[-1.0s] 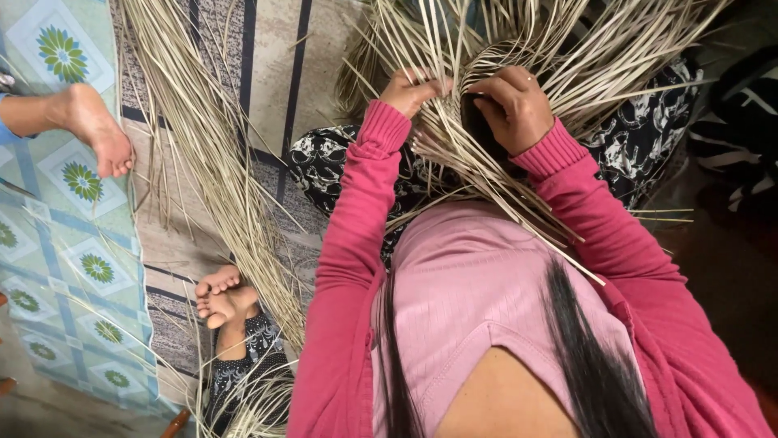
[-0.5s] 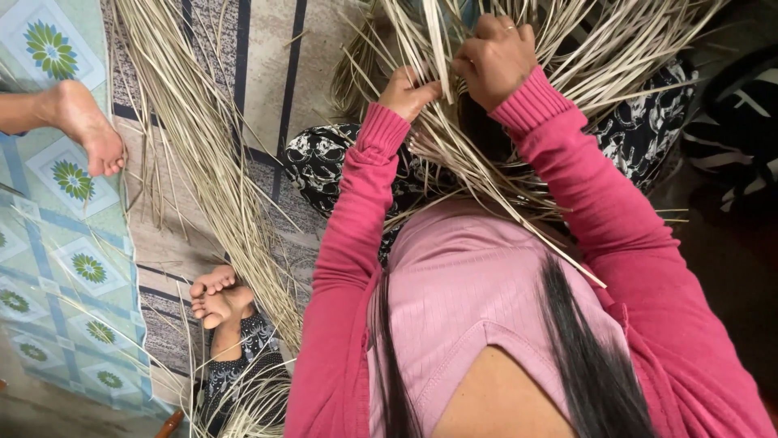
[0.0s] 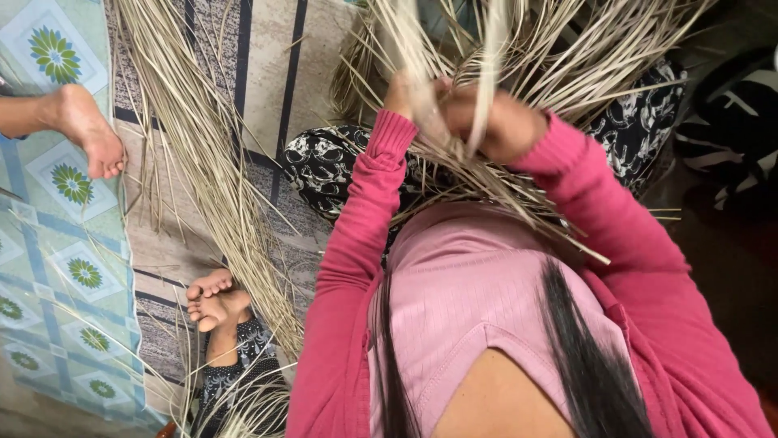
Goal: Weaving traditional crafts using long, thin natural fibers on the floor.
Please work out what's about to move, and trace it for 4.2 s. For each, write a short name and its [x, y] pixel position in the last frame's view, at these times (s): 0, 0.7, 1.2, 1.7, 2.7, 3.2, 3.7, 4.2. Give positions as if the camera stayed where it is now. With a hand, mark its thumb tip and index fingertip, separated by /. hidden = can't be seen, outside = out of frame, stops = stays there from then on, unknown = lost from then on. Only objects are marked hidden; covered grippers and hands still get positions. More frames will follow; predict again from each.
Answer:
partly woven straw basket with long loose fibers: [484, 83] [477, 83] [485, 86] [493, 89] [501, 78] [505, 79] [511, 87] [524, 129]
left hand: [446, 84]/[418, 70] [443, 82]/[403, 58] [446, 82]/[409, 49] [450, 81]/[367, 31] [407, 45]/[343, 30] [473, 71]/[469, 48] [490, 62]/[486, 48] outside
right hand: [450, 132]/[435, 129] [453, 87]/[438, 80] [464, 82]/[453, 70] outside [478, 67]/[483, 65] [495, 76]/[501, 75] unknown

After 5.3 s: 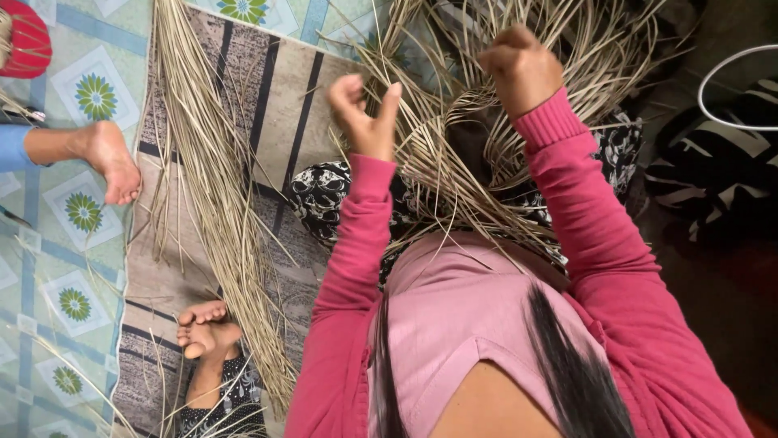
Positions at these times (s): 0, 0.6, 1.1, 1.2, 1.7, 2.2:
partly woven straw basket with long loose fibers: [479, 124] [470, 121] [466, 122] stops
left hand: [404, 85]/[366, 77] [443, 113]/[417, 124] [438, 118]/[432, 117] [438, 119]/[429, 115] [436, 125]/[429, 118] [431, 129]/[428, 117]
right hand: [496, 45]/[486, 52] [471, 99]/[465, 105] [469, 92]/[461, 106] [466, 94]/[460, 108] [453, 107]/[453, 111] [441, 110]/[446, 115]

